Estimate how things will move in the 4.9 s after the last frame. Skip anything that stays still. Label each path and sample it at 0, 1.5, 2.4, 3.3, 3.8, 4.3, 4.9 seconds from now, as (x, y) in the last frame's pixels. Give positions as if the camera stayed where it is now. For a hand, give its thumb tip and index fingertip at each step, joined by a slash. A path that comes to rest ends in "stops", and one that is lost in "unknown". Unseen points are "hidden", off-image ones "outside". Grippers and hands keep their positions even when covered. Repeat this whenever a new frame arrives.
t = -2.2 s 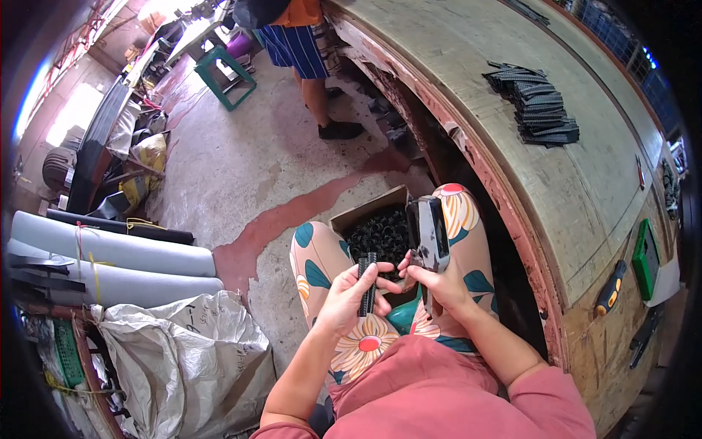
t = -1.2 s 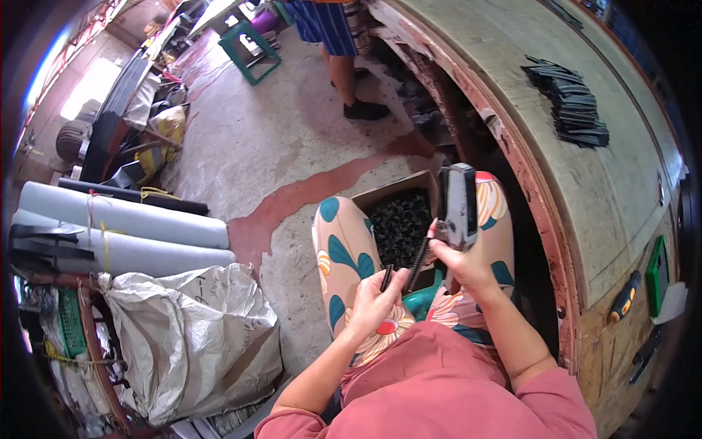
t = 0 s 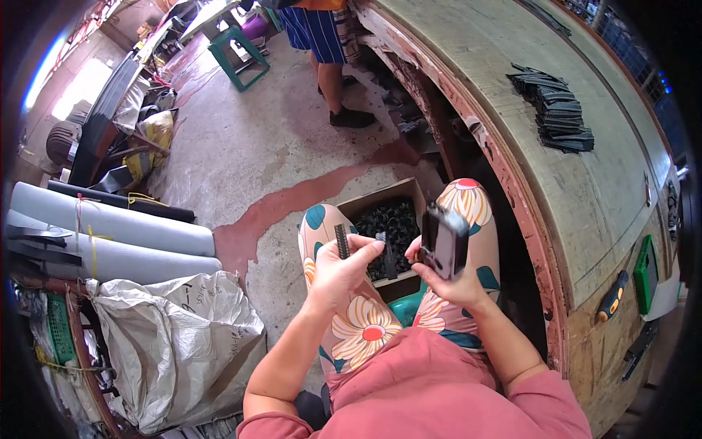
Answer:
metal plier stapler: (444, 244) (427, 235) (384, 282) (389, 284) (395, 279) (416, 292) (416, 260)
black stitched strip: (387, 255) (397, 244) (338, 246) (359, 251) (367, 250) (385, 254) (392, 217)
black stitched strip: (342, 243) (355, 262) (299, 242) (329, 255) (315, 255) (333, 243) (354, 229)
left hand: (380, 245)/(379, 249) (392, 255)/(390, 250) (329, 253)/(326, 251) (350, 265)/(345, 258) (346, 249)/(348, 250) (402, 272)/(411, 277) (372, 217)/(391, 204)
right hand: (414, 268)/(416, 249) (404, 263)/(410, 245) (392, 300)/(399, 267) (399, 301)/(406, 265) (404, 295)/(408, 269) (390, 327)/(393, 308) (399, 296)/(399, 283)

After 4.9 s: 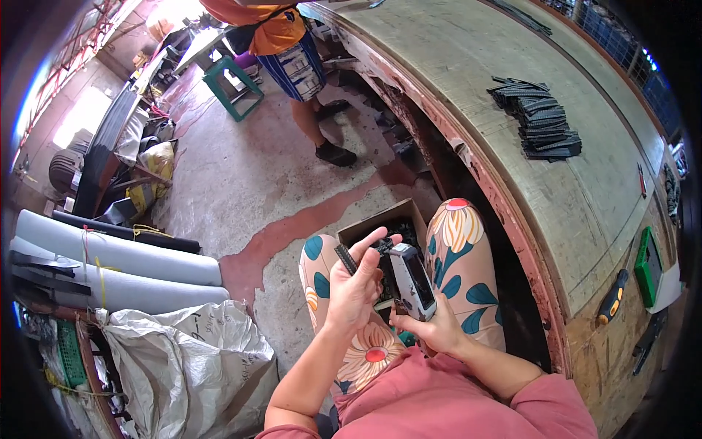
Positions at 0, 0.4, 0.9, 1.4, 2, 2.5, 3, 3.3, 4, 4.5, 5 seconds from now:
metal plier stapler: (410, 283) (419, 293) (431, 251) (417, 251) (428, 237) (420, 243) (430, 285) (422, 280) (415, 258) (411, 259) (404, 268)
black stitched strip: (347, 260) (345, 248) (371, 292) (388, 308) (400, 296) (407, 301) (381, 281) (385, 280) (387, 273) (386, 273) (368, 275)
left hand: (362, 248)/(381, 232) (359, 238)/(382, 228) (350, 260)/(384, 308) (373, 277)/(407, 318) (391, 328)/(390, 321) (397, 322)/(398, 313) (368, 271)/(371, 270) (374, 273)/(376, 273) (380, 279)/(380, 278) (381, 281)/(380, 277) (363, 279)/(362, 274)
right hand: (395, 319)/(395, 306) (404, 325)/(402, 315) (409, 284)/(406, 274) (402, 284)/(402, 275) (409, 267)/(408, 256) (406, 272)/(404, 265) (400, 300)/(400, 277) (399, 302)/(401, 279) (397, 286)/(403, 270) (394, 286)/(402, 271) (391, 296)/(397, 277)

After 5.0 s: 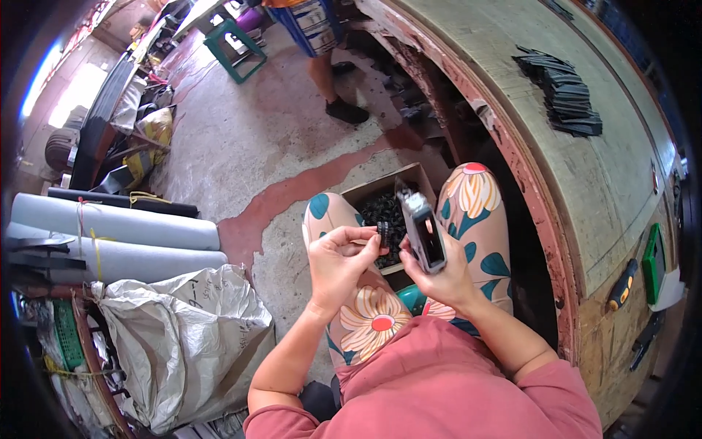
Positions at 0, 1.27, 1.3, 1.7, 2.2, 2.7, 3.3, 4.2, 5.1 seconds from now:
metal plier stapler: (422, 230) (395, 275) (395, 275) (399, 271) (413, 261) (422, 239) (444, 233) (404, 142) (401, 148)
black stitched strip: (383, 236) (364, 244) (364, 244) (371, 239) (382, 221) (390, 200) (379, 189) hidden hidden
left hand: (377, 239)/(376, 234) (355, 256)/(352, 251) (355, 256)/(352, 252) (358, 250)/(358, 246) (397, 261)/(433, 258) (359, 216)/(377, 198) (369, 191)/(381, 174) (457, 285)/(448, 281) (456, 287)/(447, 274)
right hand: (407, 260)/(414, 239) (410, 290)/(411, 258) (410, 290)/(411, 258) (410, 285)/(412, 259) (392, 306)/(392, 282) (405, 277)/(401, 271) (428, 262)/(423, 255) (394, 152)/(392, 160) (393, 153)/(390, 161)

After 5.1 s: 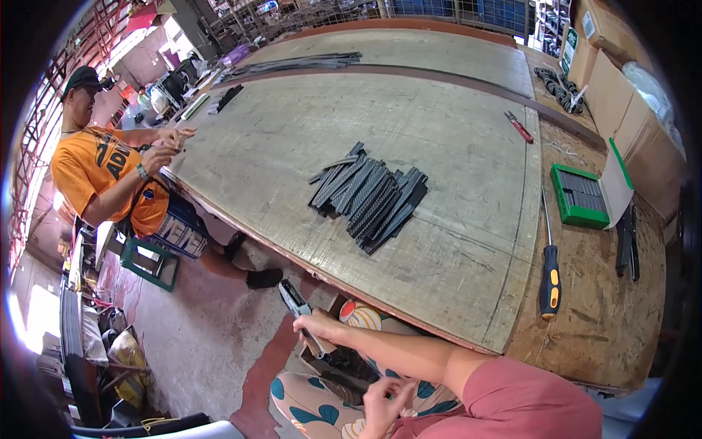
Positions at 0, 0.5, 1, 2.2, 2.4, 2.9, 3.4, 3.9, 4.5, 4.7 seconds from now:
metal plier stapler: (301, 314) (306, 304) (306, 301) (312, 302) (310, 304) (310, 304) (310, 304) (309, 307) stops
left hand: (412, 384)/(397, 380) (420, 385)/(405, 377) (416, 388)/(400, 375) (412, 377)/(382, 360) (415, 382)/(396, 376) (417, 385)/(396, 370) (413, 381)/(391, 368) (411, 380)/(385, 366) (408, 381)/(382, 368) (406, 376)/(377, 364)
right hand: (297, 324)/(301, 328) (298, 313)/(300, 318) (296, 307)/(296, 314) (303, 307)/(302, 313) (302, 308)/(301, 314) (301, 311)/(302, 316) (300, 311)/(302, 316) (299, 312)/(300, 316) stops

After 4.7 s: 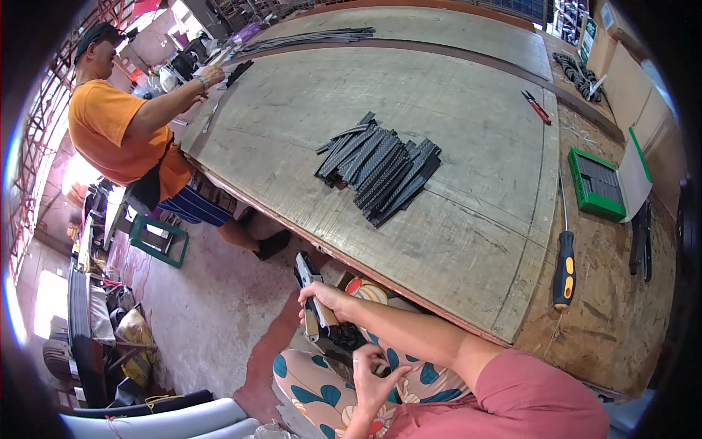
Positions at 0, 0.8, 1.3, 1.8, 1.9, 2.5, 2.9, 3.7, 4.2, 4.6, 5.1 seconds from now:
metal plier stapler: (313, 292) (314, 301) (309, 314) (316, 322) (313, 319) (308, 306) (306, 301) (305, 297) (304, 294) (306, 291) (315, 286)
bundle of black strips: hidden hidden hidden hidden (388, 154) (388, 150) (384, 146) (415, 183) (446, 194) (453, 192) (358, 342)
left hand: (410, 363)/(381, 349) (369, 191)/(354, 166) (401, 179)/(367, 145) (416, 178)/(377, 153) (418, 179)/(376, 156) (411, 162)/(378, 153) (396, 158)/(374, 152) (423, 152)/(425, 157) (479, 198)/(467, 180) (476, 193)/(476, 189) (360, 326)/(369, 326)

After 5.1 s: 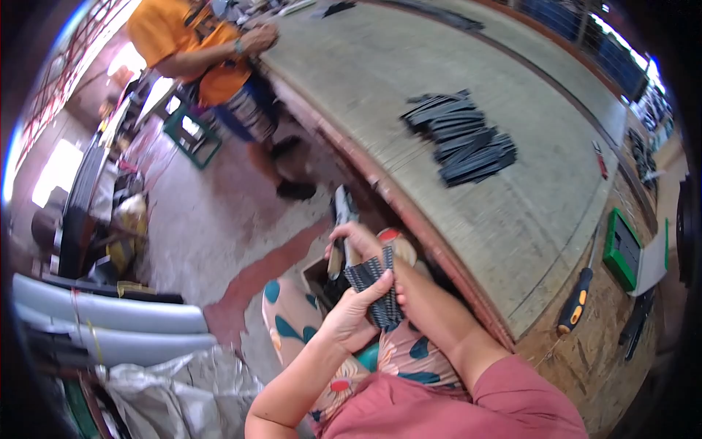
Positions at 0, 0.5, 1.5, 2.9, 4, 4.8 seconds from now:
metal plier stapler: (343, 225) (331, 272) (335, 273) (350, 299) (342, 336) (336, 352)
bundle of black strips: (376, 288) (309, 335) (321, 356) (289, 328) (266, 331) (279, 345)
black stitched strip: hidden (321, 322) (336, 331) (320, 315) (293, 327) (293, 341)
left hand: (386, 273)/(392, 276) (320, 325)/(324, 325) (342, 357)/(339, 351) (316, 323)/(319, 319) (290, 333)/(289, 330) (289, 350)/(279, 346)
right hand: (334, 236)/(332, 241) (325, 303)/(323, 298) (328, 309)/(327, 297) (332, 322)/(333, 312) (348, 350)/(339, 325) (357, 359)/(341, 336)

